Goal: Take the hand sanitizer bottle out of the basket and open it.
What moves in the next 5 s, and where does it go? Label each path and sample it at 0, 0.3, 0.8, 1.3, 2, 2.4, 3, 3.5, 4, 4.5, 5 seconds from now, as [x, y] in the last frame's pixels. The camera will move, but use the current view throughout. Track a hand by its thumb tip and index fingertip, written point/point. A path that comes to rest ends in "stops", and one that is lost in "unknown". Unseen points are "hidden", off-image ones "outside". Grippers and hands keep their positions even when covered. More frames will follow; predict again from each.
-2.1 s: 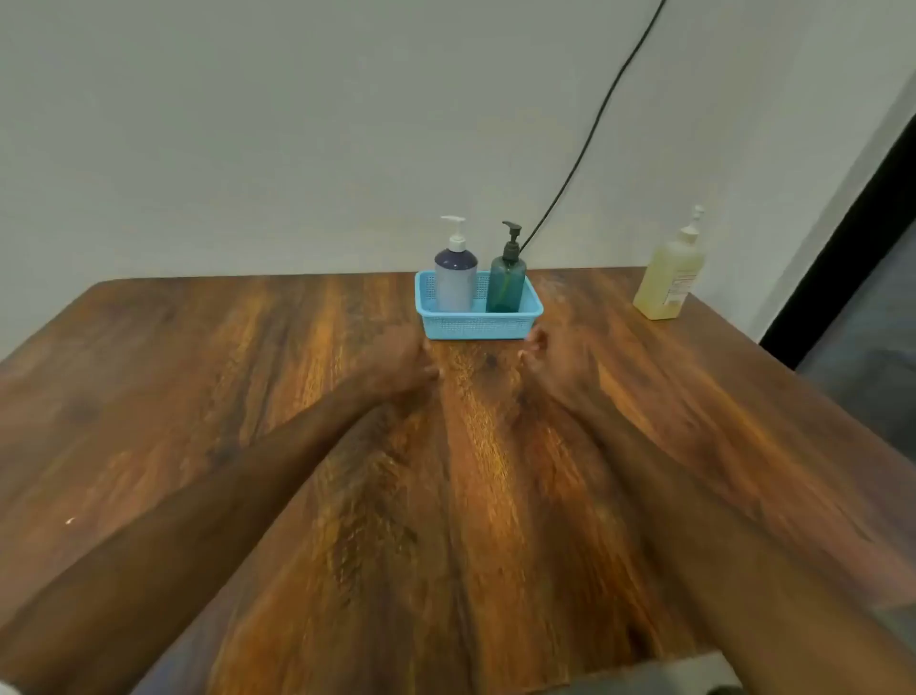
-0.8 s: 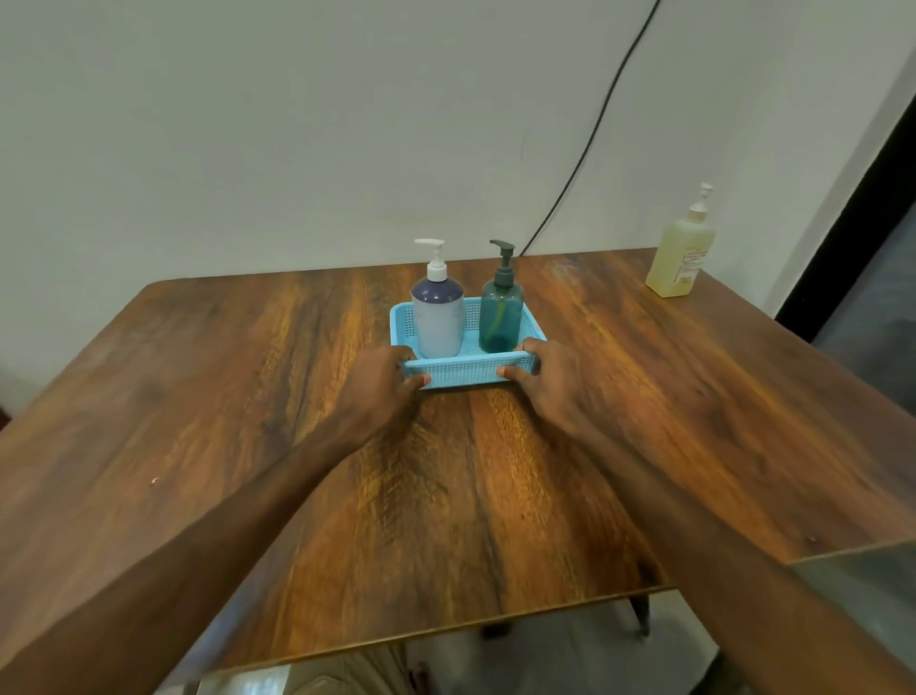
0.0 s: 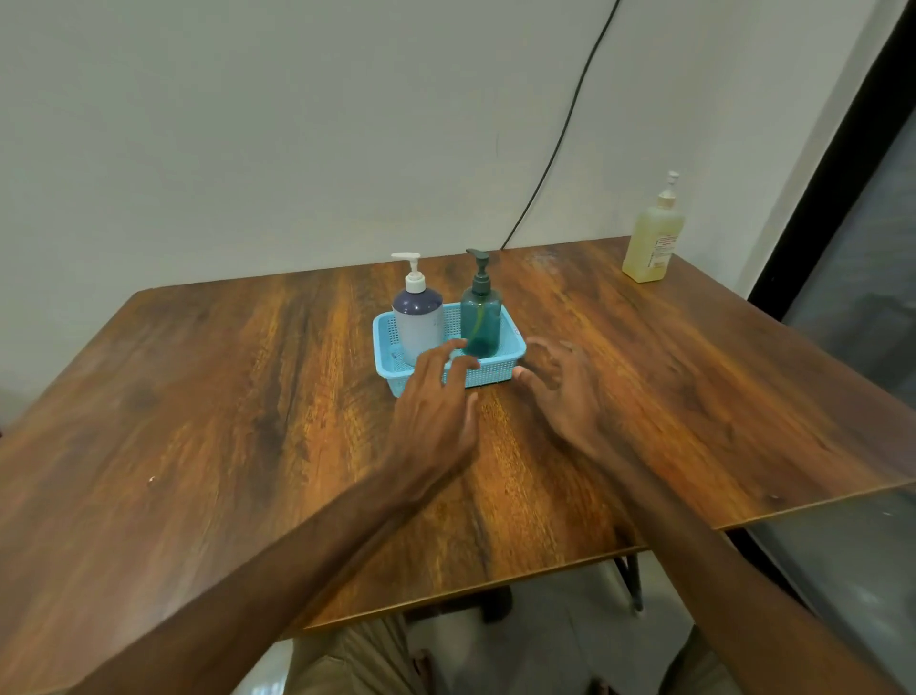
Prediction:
small dark green bottle: [479, 324] [479, 324] [479, 324] [479, 324] [479, 324] [479, 324] [479, 324] [479, 324] [479, 324] [479, 321] [503, 394]
green pump with yellow tube: [481, 281] [481, 281] [481, 281] [481, 281] [481, 281] [481, 281] [481, 281] [481, 281] [481, 281] [480, 282] [508, 345]
large yellow sanitizer bottle: [653, 244] [653, 244] [653, 244] [656, 237] [653, 262] [669, 326] [652, 374] [653, 364] [645, 363] stops
white pump with tube: [667, 198] [667, 198] [667, 198] [667, 195] [670, 209] [692, 261] [673, 311] stops
left hand: [476, 398]/[472, 362] [570, 384]/[569, 369] [620, 364]/[596, 342] [642, 355]/[608, 321] [640, 358]/[600, 325] [617, 393]/[593, 369] [598, 422]/[579, 390] [599, 421]/[581, 386] [480, 389]/[474, 374] [464, 376]/[465, 361] [455, 370]/[464, 350]
right hand: [517, 367]/[532, 338] [588, 372]/[606, 351] [622, 326]/[641, 306] [630, 252]/[672, 245] [636, 274]/[672, 251] [653, 346]/[703, 309] [631, 392]/[683, 357] [629, 384]/[692, 356] [489, 350]/[513, 318] [456, 309]/[484, 290] [478, 383]/[516, 338]

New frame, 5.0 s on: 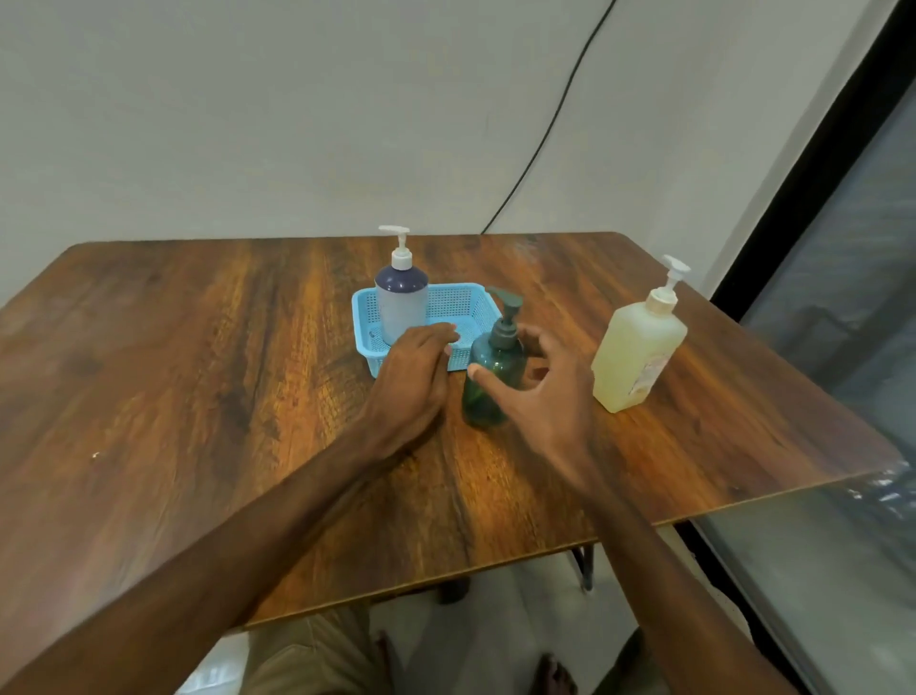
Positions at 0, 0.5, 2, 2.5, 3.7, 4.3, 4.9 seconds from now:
small dark green bottle: [492, 380] [498, 395] [493, 409] stops
green pump with yellow tube: [504, 330] [505, 362] [505, 359] [506, 358] [507, 358] [564, 268] [543, 372]
left hand: [443, 352]/[452, 333] [519, 422]/[514, 363] [521, 417]/[524, 379] stops
right hand: [473, 367]/[512, 323] [484, 389]/[513, 352] [493, 373]/[517, 339] [500, 372]/[519, 337] [493, 371]/[511, 342] [553, 285]/[577, 245] [532, 378]/[543, 351]

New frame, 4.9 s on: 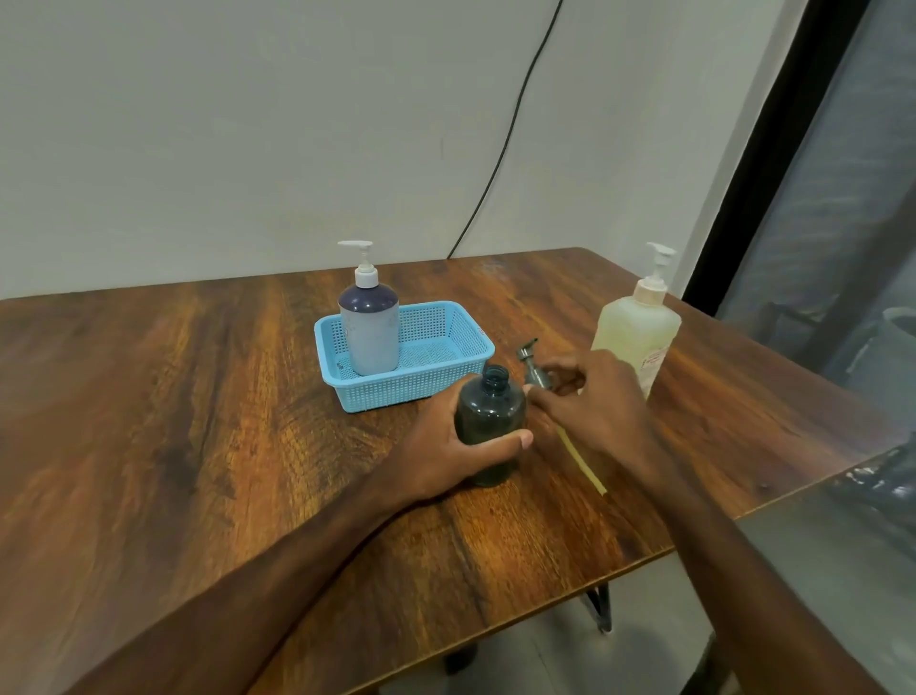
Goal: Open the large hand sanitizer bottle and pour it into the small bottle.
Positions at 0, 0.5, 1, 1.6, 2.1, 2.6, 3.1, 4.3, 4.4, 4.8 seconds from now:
green pump with yellow tube: [538, 378] [530, 402] stops
large yellow sanitizer bottle: [634, 345] [634, 345] [634, 345] [658, 363] [668, 403] [658, 392] [663, 393] [656, 396] stops
white pump with tube: [651, 289] [651, 289] [651, 289] [654, 291] [650, 320] stops
left hand: [526, 435]/[512, 392] [528, 440]/[513, 391] [537, 428]/[488, 340] [645, 400]/[646, 366] [691, 383]/[631, 314] [680, 387]/[624, 319] [685, 385]/[634, 319] [684, 382]/[622, 312] stops
right hand: [527, 388]/[533, 357] [521, 412]/[533, 396] [582, 396]/[596, 383] [606, 374]/[660, 342] [659, 414]/[672, 375] [631, 320]/[657, 298] [644, 327]/[659, 294] [651, 323]/[658, 284] [644, 320]/[659, 283] [645, 328]/[665, 282]

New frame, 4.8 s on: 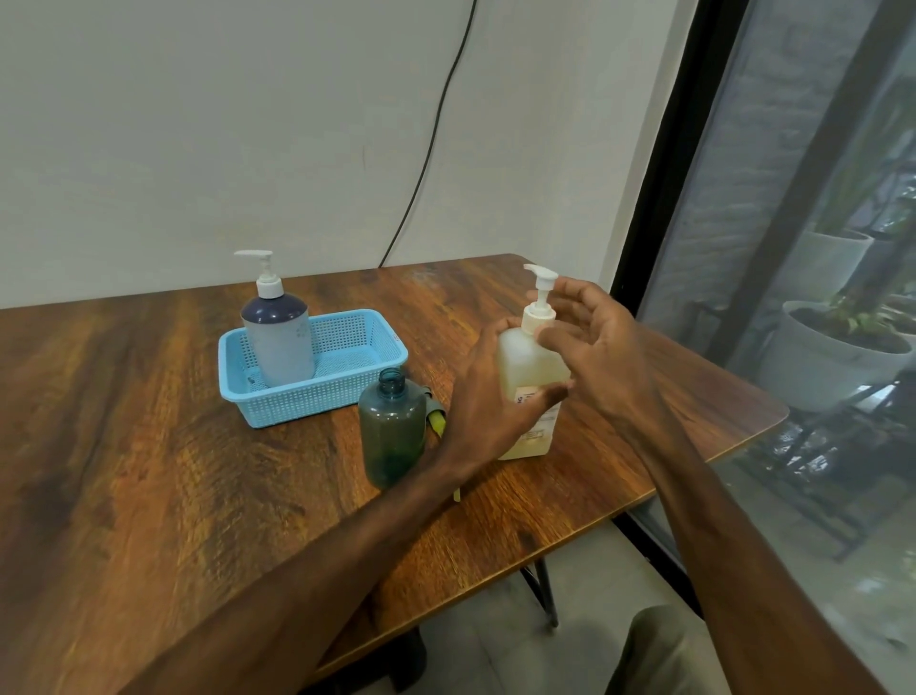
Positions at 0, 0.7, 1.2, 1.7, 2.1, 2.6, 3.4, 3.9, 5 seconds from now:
white pump with tube: [538, 317] [540, 314] [554, 266] [564, 229] [563, 252] [612, 191] [571, 306] [571, 405] hidden
left hand: [570, 379]/[518, 315] [570, 379]/[518, 315] [573, 381]/[518, 317] [572, 384]/[517, 316] [573, 383]/[518, 316] [572, 384]/[518, 315] [580, 385]/[529, 314] [579, 385]/[525, 313] [511, 428]/[499, 354]
right hand: [531, 327]/[548, 283] [534, 321]/[546, 287] [544, 275]/[568, 244] [552, 234]/[574, 206] [553, 261]/[574, 235] [593, 191]/[626, 171] [557, 302]/[566, 295] [551, 377]/[551, 376] [487, 416]/[530, 365]

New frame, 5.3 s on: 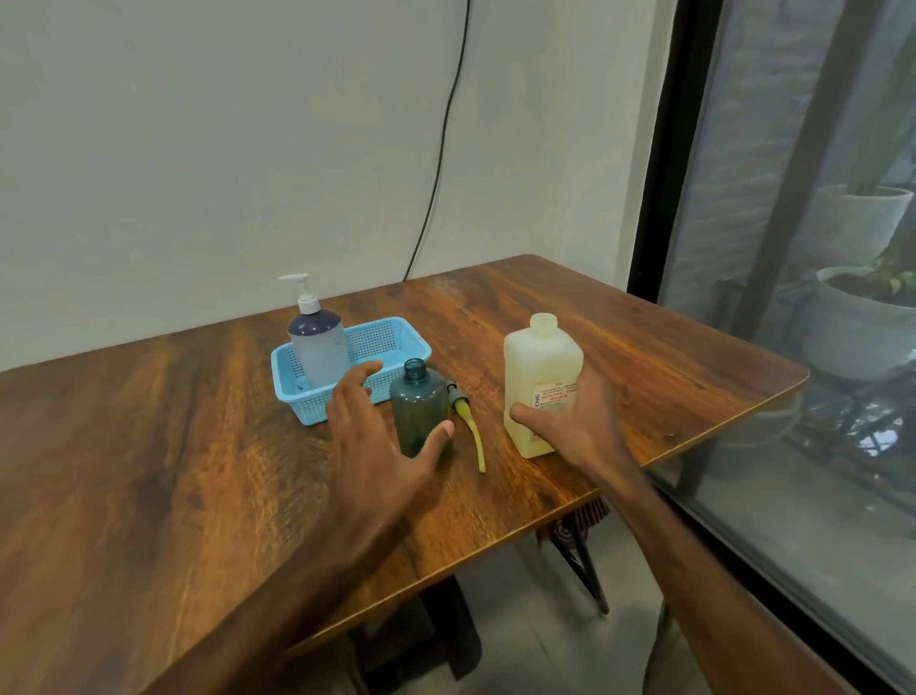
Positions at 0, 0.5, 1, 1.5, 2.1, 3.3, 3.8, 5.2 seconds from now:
small dark green bottle: [421, 411] [438, 407] [429, 417] [429, 430] [437, 437] [431, 435] [425, 427] [421, 421]
large yellow sanitizer bottle: [542, 390] [547, 395] [545, 409] [541, 409] [547, 419] [541, 411] [531, 393] [521, 380]
left hand: [454, 426]/[379, 362] [472, 414]/[428, 362] [468, 443]/[450, 379] [471, 461]/[450, 391] [474, 472]/[457, 395] [470, 471]/[453, 395] [461, 461]/[442, 389] [457, 453]/[436, 384]
right hand: [508, 410]/[550, 355] [511, 406]/[547, 357] [518, 453]/[537, 380] [515, 466]/[533, 375] [535, 479]/[538, 377] [525, 463]/[528, 363] [525, 439]/[522, 345] [518, 422]/[506, 333]

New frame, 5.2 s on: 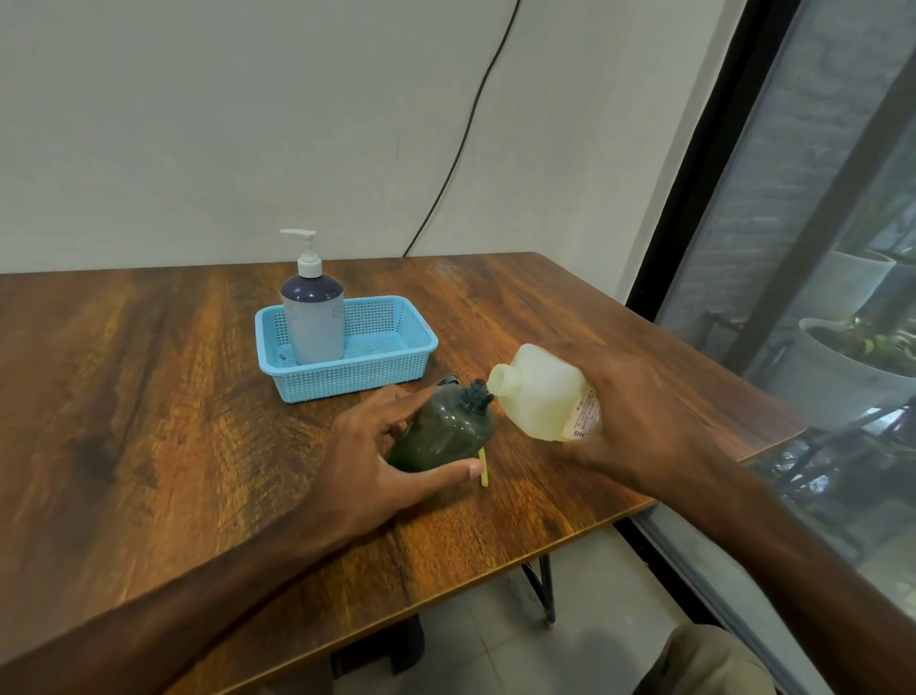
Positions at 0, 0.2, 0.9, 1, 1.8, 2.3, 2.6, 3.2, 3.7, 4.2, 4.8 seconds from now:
right hand: [538, 441]/[539, 341] [536, 438]/[537, 340] [541, 433]/[535, 337] [541, 432]/[536, 336] [540, 431]/[530, 334] [542, 430]/[530, 329] stops

